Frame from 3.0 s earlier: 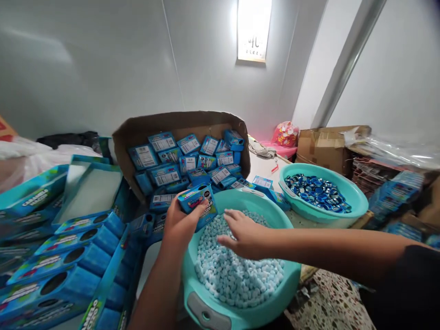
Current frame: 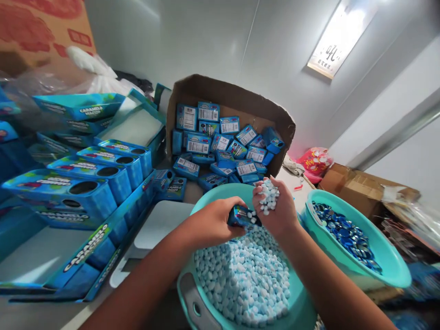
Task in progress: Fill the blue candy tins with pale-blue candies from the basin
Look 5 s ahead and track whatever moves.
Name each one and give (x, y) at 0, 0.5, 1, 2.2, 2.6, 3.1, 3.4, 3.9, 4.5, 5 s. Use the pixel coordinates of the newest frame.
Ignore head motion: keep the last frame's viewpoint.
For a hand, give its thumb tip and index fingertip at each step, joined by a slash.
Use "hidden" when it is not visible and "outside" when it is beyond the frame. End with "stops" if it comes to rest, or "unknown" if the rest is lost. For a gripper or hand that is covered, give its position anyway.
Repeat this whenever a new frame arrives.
blue candy tin: (240, 216) (240, 210) (240, 213) (239, 214) (238, 205) (224, 190) (230, 193) (232, 197) (226, 192) (229, 198)
handful of pale-blue candies: hidden hidden hidden hidden hidden hidden hidden hidden (230, 232) (256, 209)
left hand: (244, 233)/(249, 213) (242, 223)/(244, 202) (240, 223)/(251, 211) (240, 223)/(249, 213) (240, 215)/(238, 201) (231, 195)/(222, 185) (232, 201)/(228, 191) (233, 206)/(230, 195) (229, 199)/(225, 189) (230, 206)/(230, 192)
right hand: (269, 179)/(268, 180) (272, 177)/(272, 178) (272, 178)/(272, 180) (266, 179)/(264, 188) (270, 179)/(257, 182) (218, 230)/(212, 227) (210, 244)/(207, 254) (221, 225)/(202, 243) (230, 210)/(219, 212) (257, 190)/(253, 194)

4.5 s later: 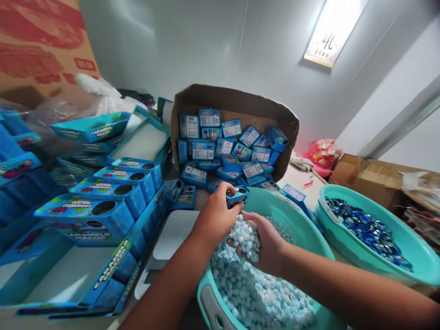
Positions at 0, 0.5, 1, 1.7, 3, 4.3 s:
blue candy tin: (236, 197) (240, 203) (255, 226) (255, 227) (254, 225) (245, 204)
handful of pale-blue candies: (245, 237) (269, 212) (283, 206) (282, 206) (276, 208) (252, 199)
left hand: (240, 204)/(235, 194) (242, 211)/(240, 197) (255, 240)/(266, 220) (252, 239)/(264, 223) (255, 239)/(265, 218) (250, 213)/(254, 192)
right hand: (241, 214)/(231, 218) (267, 192)/(264, 197) (283, 189)/(281, 190) (286, 189)/(282, 193) (280, 193)/(278, 198) (261, 198)/(254, 194)

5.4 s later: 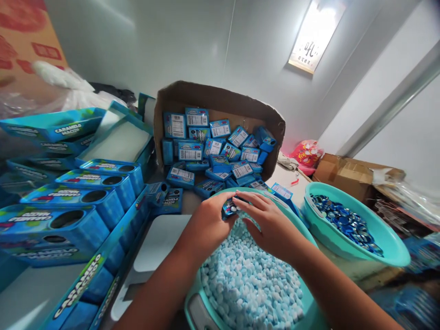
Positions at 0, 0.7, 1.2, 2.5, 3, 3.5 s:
blue candy tin: (230, 208) (229, 206) (233, 194) (217, 196) (190, 190) (157, 184)
left hand: (238, 214)/(242, 193) (236, 210)/(237, 191) (250, 226)/(264, 218) (232, 210)/(246, 200) unknown

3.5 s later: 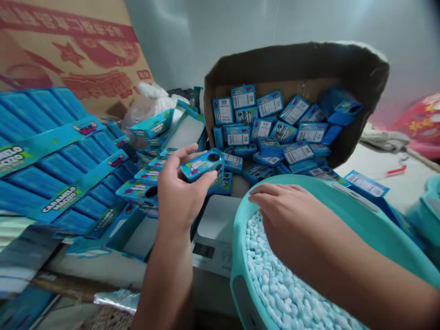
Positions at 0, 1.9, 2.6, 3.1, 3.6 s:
blue candy tin: (203, 169) (222, 196) (237, 180) (240, 177) (233, 169)
left hand: (218, 172)/(199, 148) (229, 199)/(221, 180) (237, 207)/(253, 194) (235, 205)/(256, 192) (231, 214)/(248, 206)

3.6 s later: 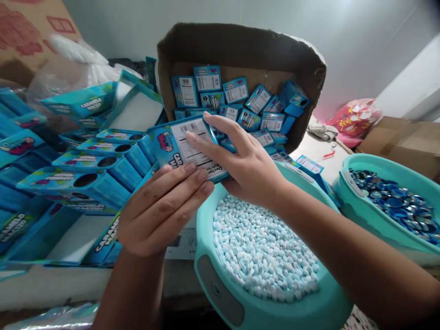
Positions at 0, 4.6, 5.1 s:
right hand: (224, 166)/(187, 138) (183, 158)/(170, 154) (192, 187)/(181, 168)

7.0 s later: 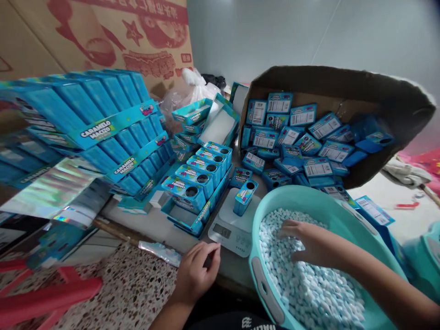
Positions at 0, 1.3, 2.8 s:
blue candy tin: (245, 197) (294, 201) (283, 196)
left hand: (215, 250)/(219, 248) (295, 216)/(282, 192) (291, 206)/(281, 191)

